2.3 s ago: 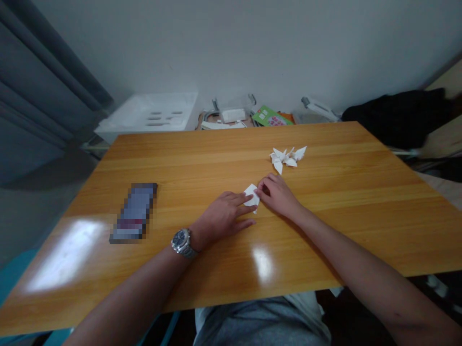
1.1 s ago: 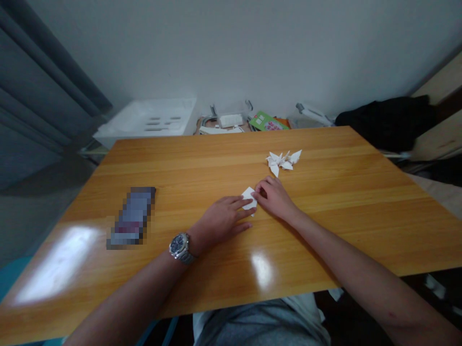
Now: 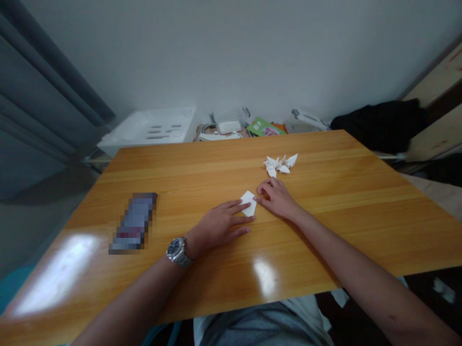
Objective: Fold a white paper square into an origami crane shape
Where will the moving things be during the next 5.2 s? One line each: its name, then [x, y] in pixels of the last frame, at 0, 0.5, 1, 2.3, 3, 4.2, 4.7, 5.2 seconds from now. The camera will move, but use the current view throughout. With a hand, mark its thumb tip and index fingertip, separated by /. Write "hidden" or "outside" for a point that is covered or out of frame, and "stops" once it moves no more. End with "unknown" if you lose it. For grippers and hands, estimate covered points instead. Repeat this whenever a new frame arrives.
left hand: [247, 231]/[253, 221] [248, 233]/[254, 220] [249, 233]/[255, 220] [250, 227]/[256, 212] [243, 219]/[247, 204] [244, 214]/[242, 205] [240, 207]/[240, 205] [240, 204]/[240, 204]
right hand: [255, 198]/[259, 195] [256, 195]/[261, 195] [257, 192]/[261, 194] [254, 200]/[252, 192] [253, 202]/[247, 196] [251, 207]/[245, 206] stops

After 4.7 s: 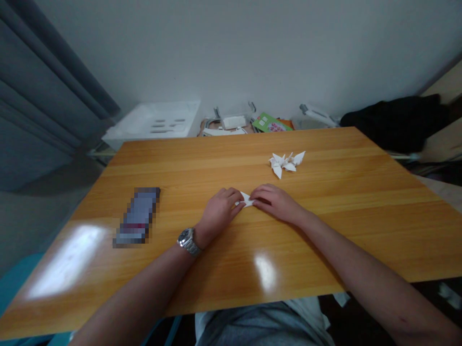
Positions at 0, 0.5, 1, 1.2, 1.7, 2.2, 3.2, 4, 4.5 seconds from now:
left hand: [243, 204]/[244, 203] [244, 201]/[244, 201] [245, 202]/[243, 202] [245, 208]/[243, 207] [243, 204]/[242, 206] [244, 204]/[247, 200] [252, 222]/[256, 207] stops
right hand: [254, 203]/[249, 203] [253, 202]/[251, 203] [254, 202]/[252, 202] [255, 201]/[255, 203] [254, 200]/[253, 201] [253, 198]/[252, 200] [260, 196]/[255, 192] stops

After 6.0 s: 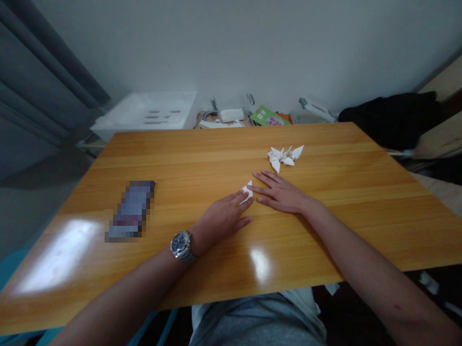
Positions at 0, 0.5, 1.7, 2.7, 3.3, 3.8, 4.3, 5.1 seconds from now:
left hand: [251, 220]/[254, 200] [251, 220]/[254, 199] [251, 223]/[256, 203] [250, 220]/[253, 203] [241, 209]/[245, 199] [237, 203]/[241, 190] [243, 208]/[246, 194] [238, 193]/[238, 192]
right hand: [259, 200]/[248, 187] [257, 191]/[248, 178] [255, 200]/[244, 187] [254, 194]/[246, 178] [255, 197]/[247, 186] [253, 205]/[245, 197] [251, 193]/[249, 185] [250, 193]/[251, 188]

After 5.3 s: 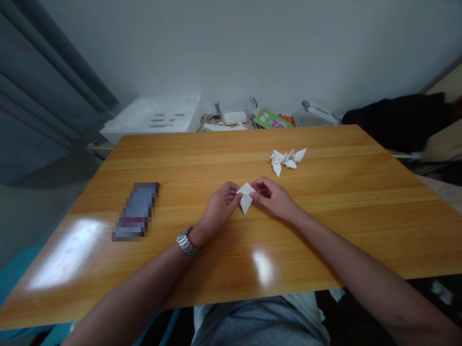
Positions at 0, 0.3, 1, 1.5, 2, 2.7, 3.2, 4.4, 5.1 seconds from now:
partly folded white paper square: [246, 196] [246, 200] [244, 201] [247, 202] [249, 205] [247, 200] [248, 201] stops
left hand: [244, 195]/[241, 194] [247, 197]/[243, 196] [247, 197]/[242, 196] [245, 195]/[243, 189] [245, 196]/[246, 197] [243, 192]/[242, 194] [245, 193]/[243, 194] [248, 198]/[245, 201] [251, 202]/[245, 198]
right hand: [251, 195]/[252, 190] [248, 197]/[249, 199] [249, 196]/[249, 198] [252, 195]/[250, 196] [252, 193]/[250, 201] [252, 196]/[248, 196] [254, 191]/[252, 201] stops

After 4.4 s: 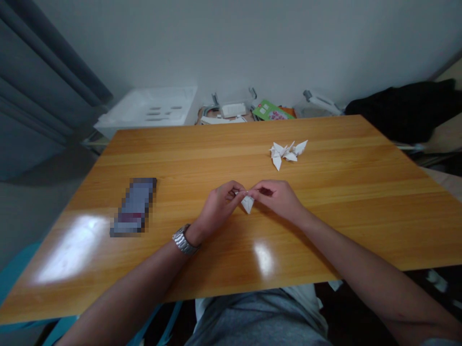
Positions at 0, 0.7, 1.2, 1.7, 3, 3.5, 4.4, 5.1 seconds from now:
left hand: [247, 192]/[244, 195] [250, 197]/[245, 193] [247, 195]/[243, 190] [247, 202]/[243, 193] [248, 202]/[248, 187] [240, 197]/[244, 185] [246, 200]/[252, 195] [246, 207]/[245, 205]
right hand: [249, 193]/[250, 197] [252, 191]/[250, 197] [251, 191]/[250, 196] [254, 188]/[253, 191] [253, 195]/[248, 189] [253, 194]/[246, 189] [255, 203]/[249, 200] [254, 204]/[252, 202]

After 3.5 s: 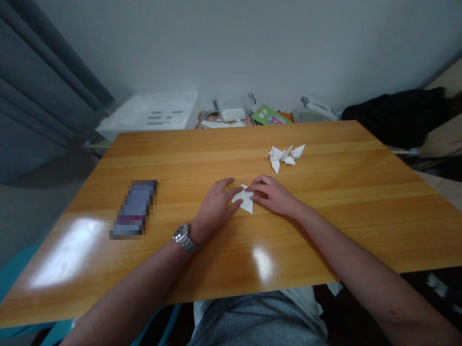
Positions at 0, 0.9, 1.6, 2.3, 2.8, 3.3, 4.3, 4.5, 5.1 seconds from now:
left hand: [239, 200]/[243, 188] [245, 203]/[251, 197] [245, 209]/[244, 207] [244, 210]/[244, 205] [244, 210]/[247, 204] [246, 210]/[248, 201] [245, 205]/[247, 196] [240, 200]/[243, 197] [236, 200]/[238, 197]
right hand: [252, 197]/[245, 192] [254, 205]/[248, 202] [253, 207]/[251, 204] [254, 207]/[251, 207] [253, 208]/[248, 209] [255, 207]/[250, 210] [253, 201]/[251, 202] [253, 201]/[251, 204] [251, 200]/[247, 199]

